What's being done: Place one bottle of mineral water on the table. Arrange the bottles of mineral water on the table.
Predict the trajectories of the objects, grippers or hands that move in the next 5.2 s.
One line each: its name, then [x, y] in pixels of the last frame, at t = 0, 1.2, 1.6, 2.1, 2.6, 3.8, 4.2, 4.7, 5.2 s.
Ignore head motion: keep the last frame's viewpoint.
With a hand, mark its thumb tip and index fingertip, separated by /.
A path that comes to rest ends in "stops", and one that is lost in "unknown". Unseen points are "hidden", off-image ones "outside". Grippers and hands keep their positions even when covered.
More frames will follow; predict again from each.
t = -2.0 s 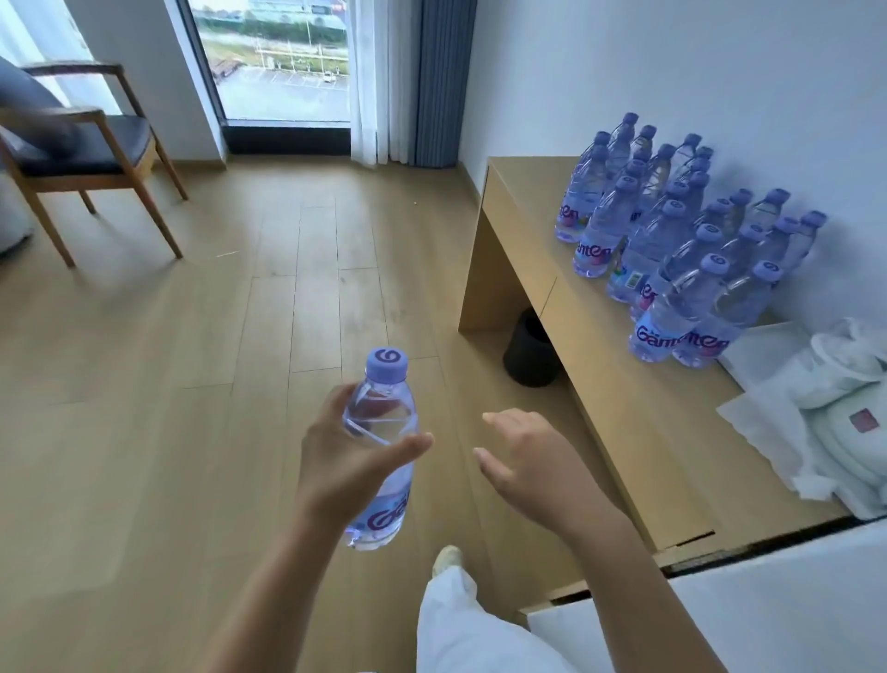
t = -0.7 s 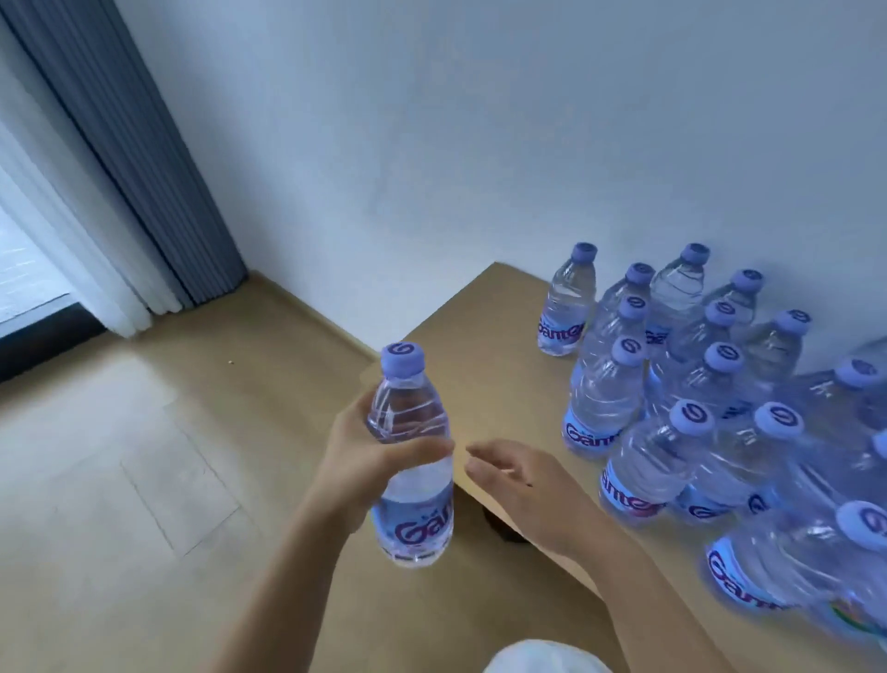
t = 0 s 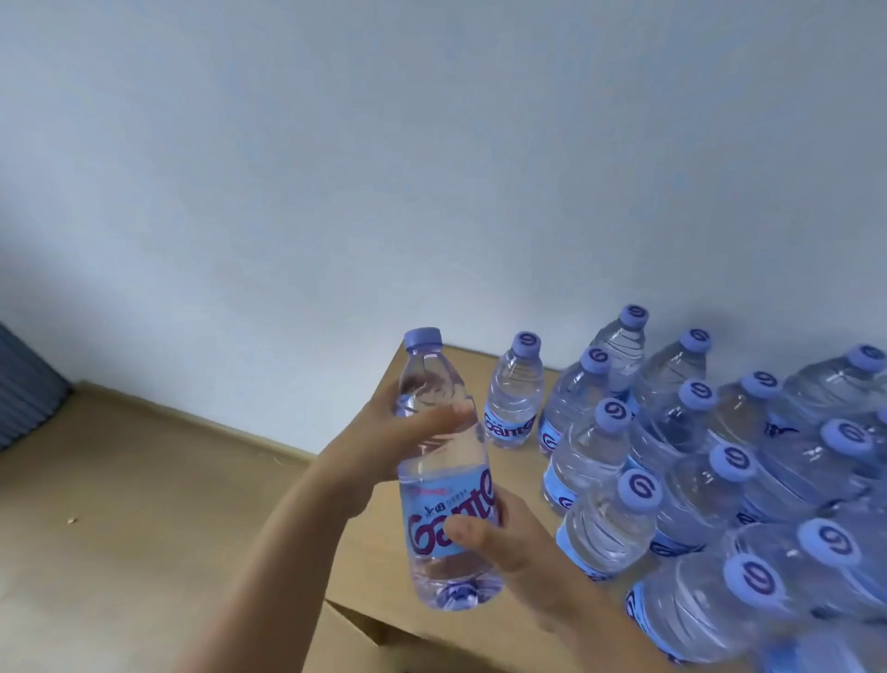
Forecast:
clear water bottle with blue cap: [443, 472] [410, 317] [415, 306] [420, 305] [408, 288] stops
clear water bottle with blue cap: [514, 391] [514, 391] [514, 391] [514, 391] [514, 391] [399, 212] [391, 290] [391, 348] [383, 333]
left hand: [474, 410]/[463, 391] [424, 322]/[427, 311] [424, 316]/[427, 289] [433, 321]/[427, 287] [460, 397]/[450, 360] [409, 303]/[435, 276] [401, 368]/[410, 331] [407, 403]/[403, 369] [411, 388]/[404, 358]
right hand: [437, 528]/[418, 497] [396, 371]/[409, 354] [403, 357]/[426, 340] [409, 352]/[429, 342] [500, 372]/[525, 355] [398, 173]/[442, 130] [386, 298]/[405, 266] [386, 365]/[410, 337] [382, 362]/[401, 323]

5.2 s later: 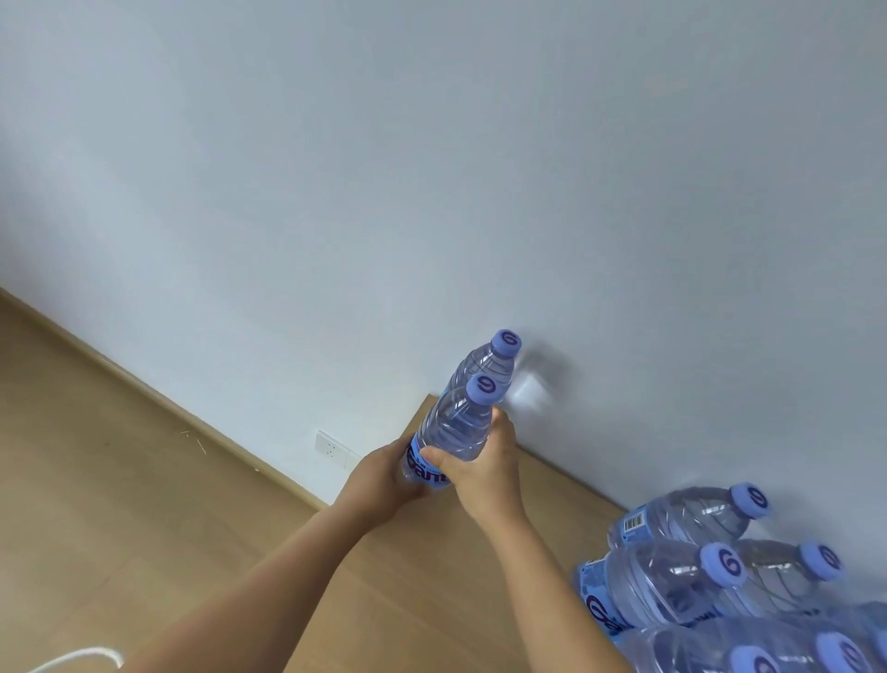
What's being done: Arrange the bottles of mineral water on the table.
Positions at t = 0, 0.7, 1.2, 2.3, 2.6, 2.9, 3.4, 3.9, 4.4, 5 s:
clear water bottle with blue cap: [450, 433] [466, 414] stops
clear water bottle with blue cap: [654, 586] [654, 586] [664, 591] [484, 489] [428, 496] [430, 480] [439, 477] stops
clear water bottle with blue cap: outside outside outside outside outside outside outside outside outside [394, 565]
left hand: [439, 484]/[438, 440] [454, 530]/[435, 508] [638, 605]/[625, 557] [448, 591]/[450, 525] [415, 580]/[406, 526] [424, 554]/[412, 498] [406, 575]/[367, 499] outside/[543, 600] outside [389, 653]/[379, 575]
right hand: [422, 451]/[461, 408] [512, 462]/[567, 427] [697, 554]/[733, 525] [470, 463]/[508, 443] [406, 493]/[437, 480] [403, 484]/[447, 440] [507, 517]/[561, 467] [702, 632]/[716, 634] [607, 632]/[588, 627] [370, 535]/[392, 541]

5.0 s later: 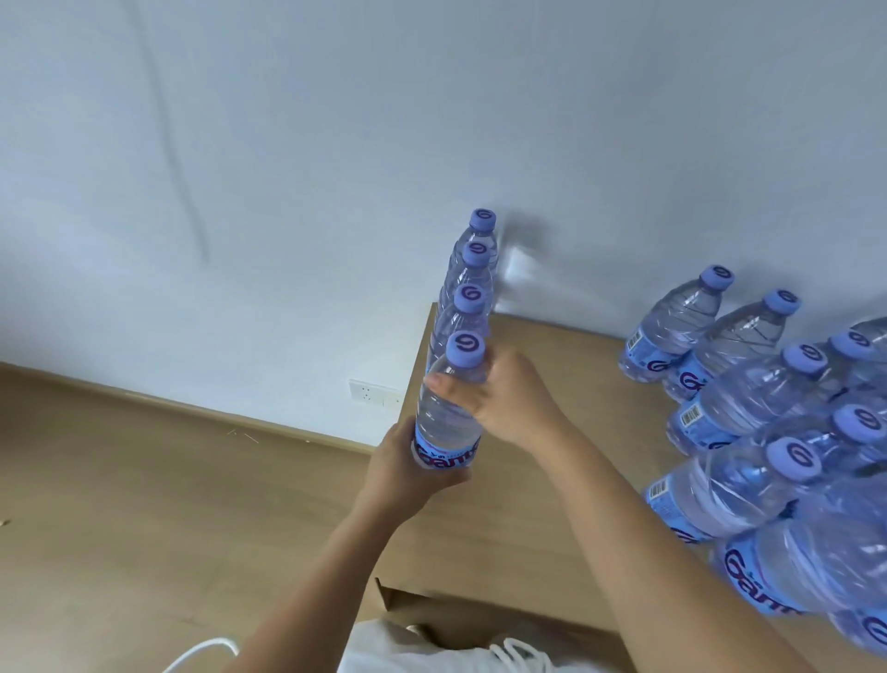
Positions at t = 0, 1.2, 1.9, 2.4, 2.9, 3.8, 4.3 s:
clear water bottle with blue cap: [728, 493] [728, 493] [668, 520] [466, 508] [438, 457] [435, 464] [435, 464]
clear water bottle with blue cap: [842, 557] [842, 557] [842, 557] [842, 557] [842, 557] [821, 564] [760, 476]
left hand: [469, 473]/[442, 430] [665, 552]/[615, 464] [672, 650]/[626, 563] [471, 587]/[446, 511] [449, 520]/[426, 470] [752, 628]/[698, 518] [751, 588]/[693, 509]
right hand: [424, 375]/[442, 379] [735, 434]/[758, 407] [664, 486]/[658, 442] [436, 521]/[473, 473] [399, 472]/[455, 414] [824, 521]/outside [824, 417]/[795, 407]

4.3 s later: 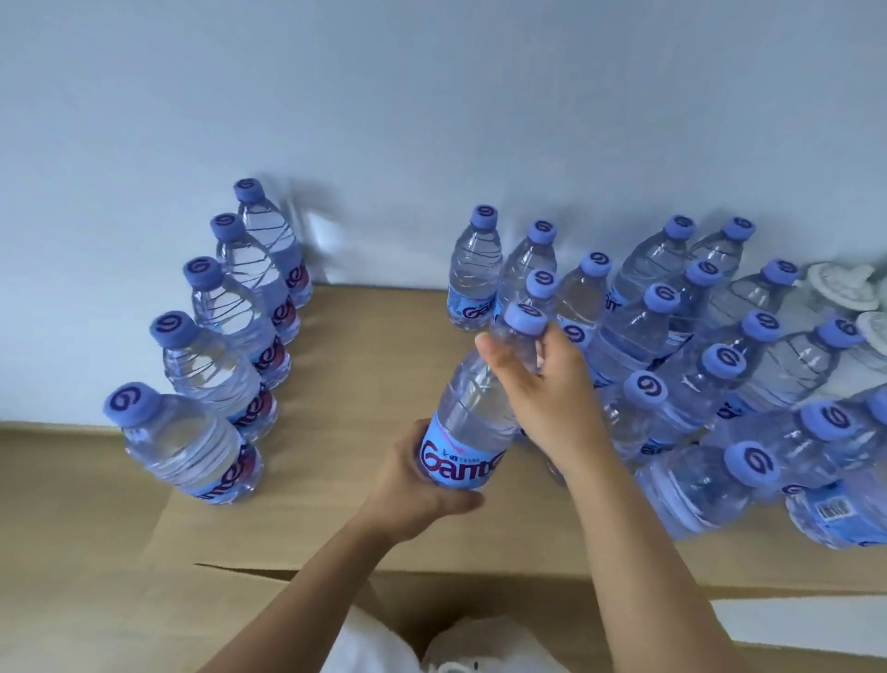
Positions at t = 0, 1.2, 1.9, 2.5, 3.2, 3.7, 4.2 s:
clear water bottle with blue cap: [478, 402] [318, 249] [315, 227] stops
clear water bottle with blue cap: [474, 269] [474, 269] [464, 268] [406, 263] [318, 286] [297, 276] [302, 263]
clear water bottle with blue cap: [527, 264] [527, 264] [527, 264] [527, 264] [527, 264] [527, 264] [511, 281]
left hand: [482, 506]/[458, 443] [357, 325]/[321, 306] [408, 325]/[384, 308] [427, 343]/[402, 307] [355, 343]/[327, 325] [354, 349]/[324, 332] [476, 335]/[452, 317]
right hand: [471, 338]/[491, 332] [299, 251]/[322, 214] [452, 230]/[478, 197] [373, 179]/[402, 169] [278, 276]/[332, 241] [281, 266]/[327, 228] [524, 237]/[539, 224]

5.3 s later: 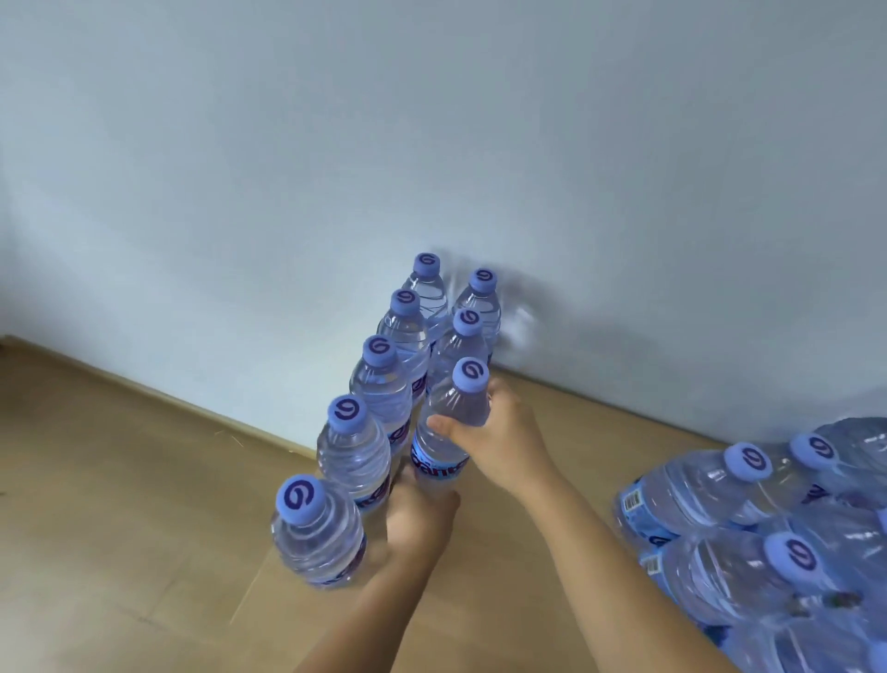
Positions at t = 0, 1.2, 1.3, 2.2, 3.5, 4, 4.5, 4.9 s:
clear water bottle with blue cap: [689, 495] [686, 498] [677, 497] [463, 506] [426, 472] stops
clear water bottle with blue cap: [723, 576] [723, 576] [723, 576] [723, 576] [723, 576] [675, 611] [519, 595] [414, 555]
left hand: [449, 491]/[435, 461] [603, 550]/[580, 483] [599, 554]/[571, 470] [485, 609]/[466, 549] [617, 604]/[581, 531] outside/[613, 581] outside/[503, 624] [420, 666]/[406, 577]
right hand: [426, 416]/[453, 387] [713, 447]/[734, 455] [707, 442]/[737, 455] [447, 481]/[477, 440] [702, 521]/[731, 497] [718, 570]/[728, 493] [522, 584]/[527, 557] [382, 555]/[406, 542]

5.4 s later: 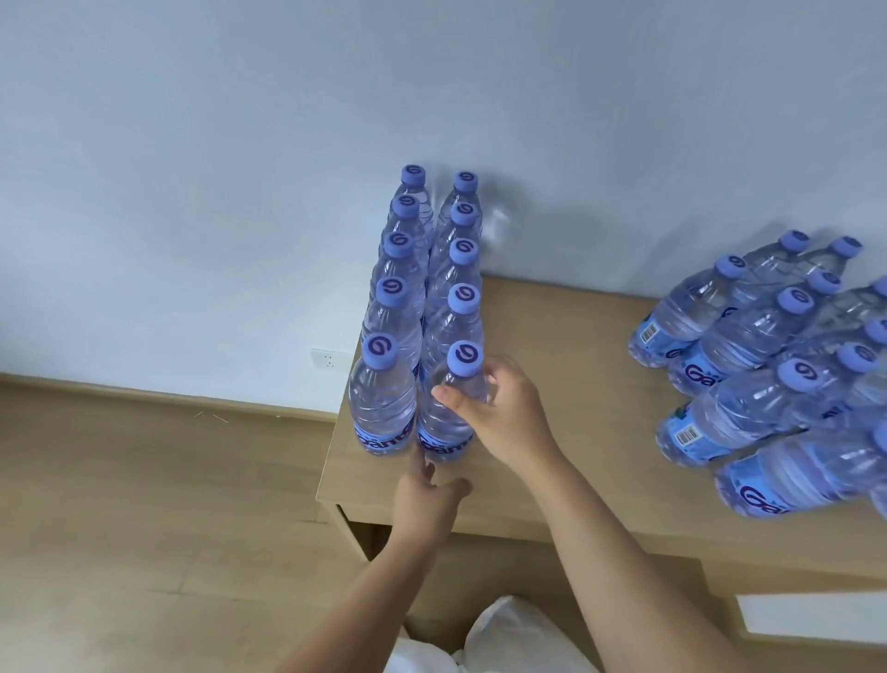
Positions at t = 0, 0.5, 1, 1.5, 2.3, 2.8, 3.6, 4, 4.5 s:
clear water bottle with blue cap: [732, 413] [732, 413] [724, 401] [663, 334] [521, 250] [512, 231] [527, 234] stops
clear water bottle with blue cap: [686, 312] [686, 312] [686, 312] [686, 312] [686, 312] [686, 312] [672, 316] [625, 318] [573, 310]
left hand: [464, 485]/[443, 438] [602, 491]/[573, 445] [703, 480]/[657, 392] [681, 411]/[653, 391] [544, 308]/[516, 296] [536, 292]/[495, 279] [645, 356]/[613, 309] [635, 382]/[620, 355] [600, 372]/[580, 349]
right hand: [431, 388]/[455, 363] [703, 380]/[730, 361] [740, 350]/[775, 362] [667, 300]/[683, 279] [496, 250]/[526, 220] [492, 244]/[521, 209] [691, 269]/[708, 261] [638, 256]/[651, 251] [572, 260]/[577, 252]

